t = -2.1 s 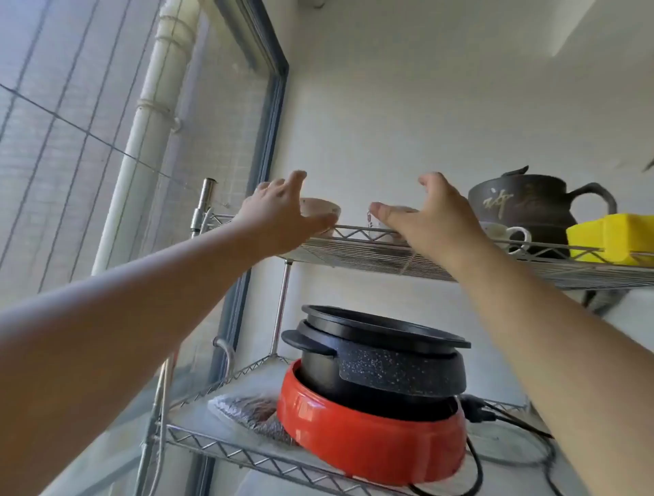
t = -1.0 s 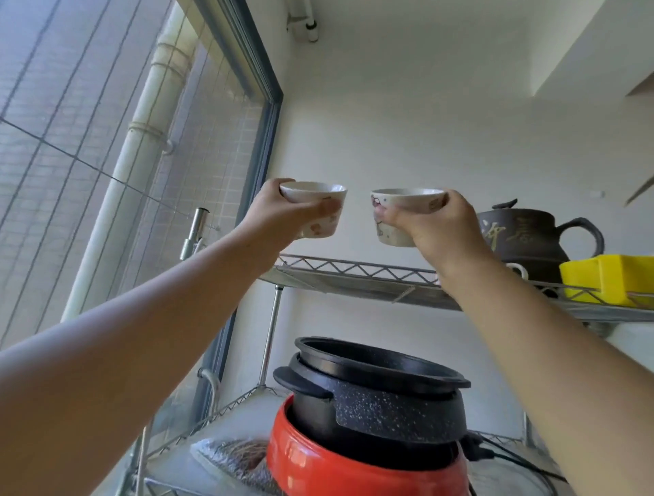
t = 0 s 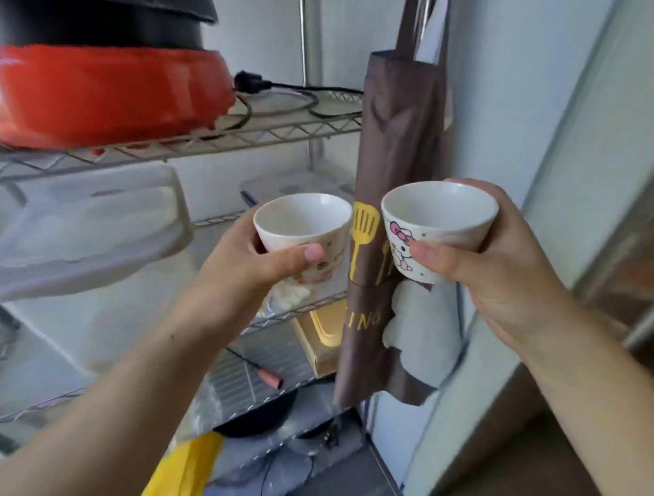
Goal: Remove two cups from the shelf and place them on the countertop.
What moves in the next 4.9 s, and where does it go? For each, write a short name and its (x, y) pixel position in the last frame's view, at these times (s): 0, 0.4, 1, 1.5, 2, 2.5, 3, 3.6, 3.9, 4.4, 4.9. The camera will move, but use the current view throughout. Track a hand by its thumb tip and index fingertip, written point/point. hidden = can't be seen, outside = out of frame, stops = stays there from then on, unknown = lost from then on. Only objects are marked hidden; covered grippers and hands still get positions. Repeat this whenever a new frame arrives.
small white patterned cup: (304, 235) (496, 367) outside outside outside outside outside outside hidden hidden hidden
white Hello Kitty cup: (437, 229) outside outside outside outside outside outside hidden hidden hidden hidden
left hand: (326, 246)/(321, 207) (528, 405)/(519, 353) outside outside outside outside outside unknown
right hand: (411, 261)/(435, 190) (631, 432)/outside outside outside outside outside outside unknown

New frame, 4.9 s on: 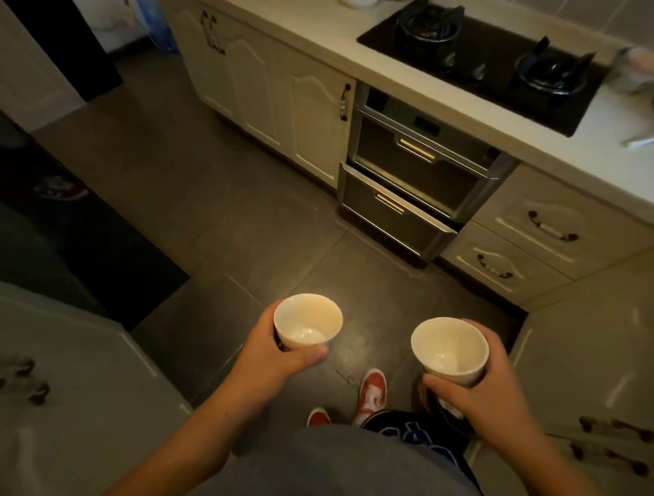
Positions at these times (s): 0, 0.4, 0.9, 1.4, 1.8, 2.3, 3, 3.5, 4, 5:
small white patterned cup: (308, 324) (317, 189) (233, 139) (181, 46) (192, 11) outside outside outside outside outside
white Hello Kitty cup: (450, 353) (430, 214) (307, 112) (274, 62) (264, 18) outside outside outside outside outside
left hand: (324, 354)/(302, 306) (337, 204)/(312, 178) (253, 151)/(225, 132) (197, 57)/(175, 37) (204, 15)/(188, 9) outside outside outside outside outside
right hand: (421, 385)/(456, 324) (414, 232)/(437, 180) (300, 123)/(298, 80) (262, 69)/(262, 32) (249, 13)/outside outside outside outside outside outside

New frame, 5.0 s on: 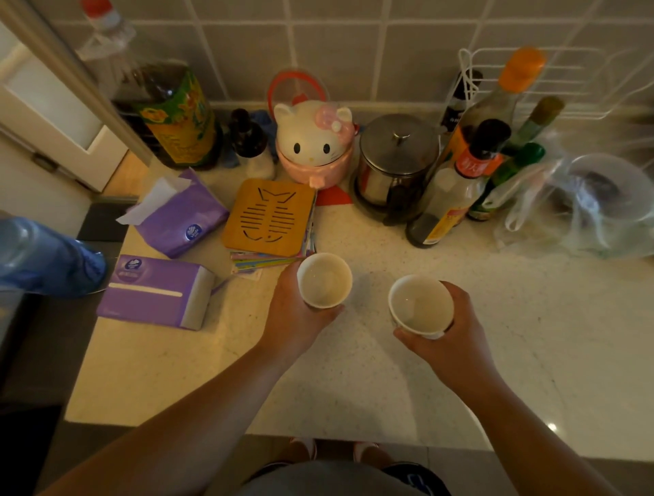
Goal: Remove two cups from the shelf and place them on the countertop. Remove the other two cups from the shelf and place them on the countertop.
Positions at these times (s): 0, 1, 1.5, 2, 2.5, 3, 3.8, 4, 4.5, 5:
white Hello Kitty cup: (420, 306) (399, 281) (401, 286) (400, 286) (400, 286) (400, 286) hidden hidden hidden hidden
left hand: (348, 307)/(314, 257) (310, 336)/(274, 291) (311, 337)/(275, 293) (298, 344)/(279, 306) outside outside outside outside outside outside
right hand: (392, 337)/(435, 282) (377, 308)/(414, 254) (378, 314)/(418, 261) (398, 345)/(438, 308) outside outside outside outside outside outside

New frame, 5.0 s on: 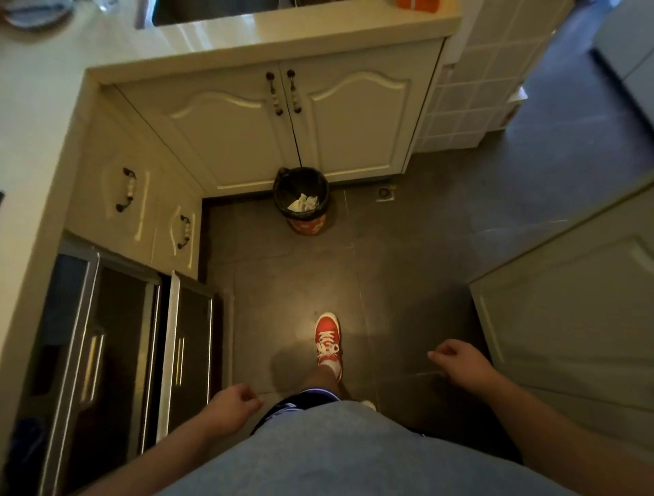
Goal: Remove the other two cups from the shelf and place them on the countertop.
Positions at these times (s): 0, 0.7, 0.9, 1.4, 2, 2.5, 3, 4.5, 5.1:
left hand: (262, 402)/(257, 403) (374, 180)/(371, 185) (393, 152)/(388, 157) (408, 106)/(402, 108) (579, 63)/(570, 68) (589, 48)/(583, 49) (645, 14)/(632, 20) outside outside
right hand: (427, 356)/(434, 361) (481, 280)/(484, 287) (495, 246)/(496, 253) (532, 131)/(529, 141) (614, 163)/(612, 170) outside outside outside outside

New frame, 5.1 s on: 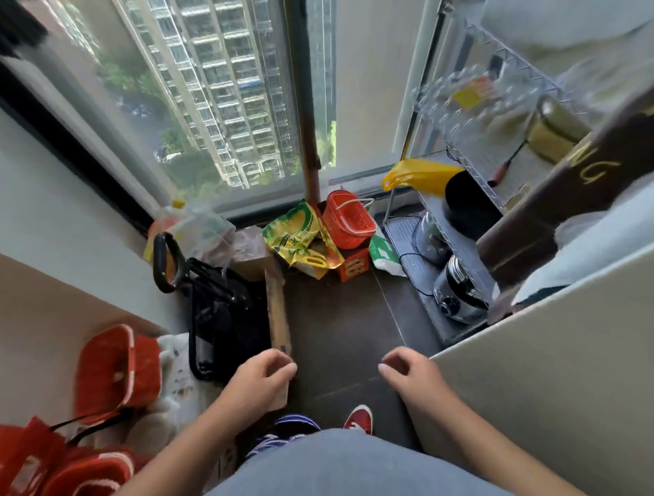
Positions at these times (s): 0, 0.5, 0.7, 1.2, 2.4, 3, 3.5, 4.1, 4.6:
left hand: (295, 368)/(295, 372) (401, 162)/(404, 161) (446, 71)/(452, 71) outside unknown
right hand: (378, 369)/(382, 369) (425, 183)/(426, 182) (467, 107)/(469, 99) outside unknown

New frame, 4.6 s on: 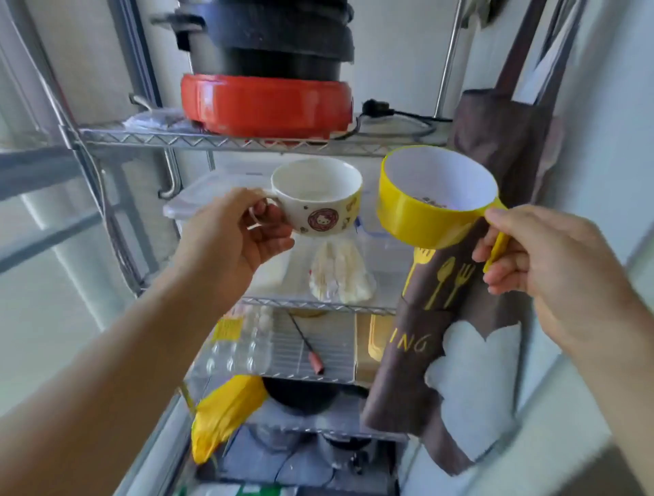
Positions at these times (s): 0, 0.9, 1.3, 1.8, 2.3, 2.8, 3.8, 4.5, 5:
white mug with handle: (317, 195) outside outside outside hidden hidden hidden hidden hidden
yellow cup with handle: (435, 196) outside outside hidden hidden hidden hidden hidden hidden
left hand: (262, 191)/(260, 209) (403, 488)/outside outside outside outside unknown
right hand: (488, 206)/(488, 244) outside outside unknown

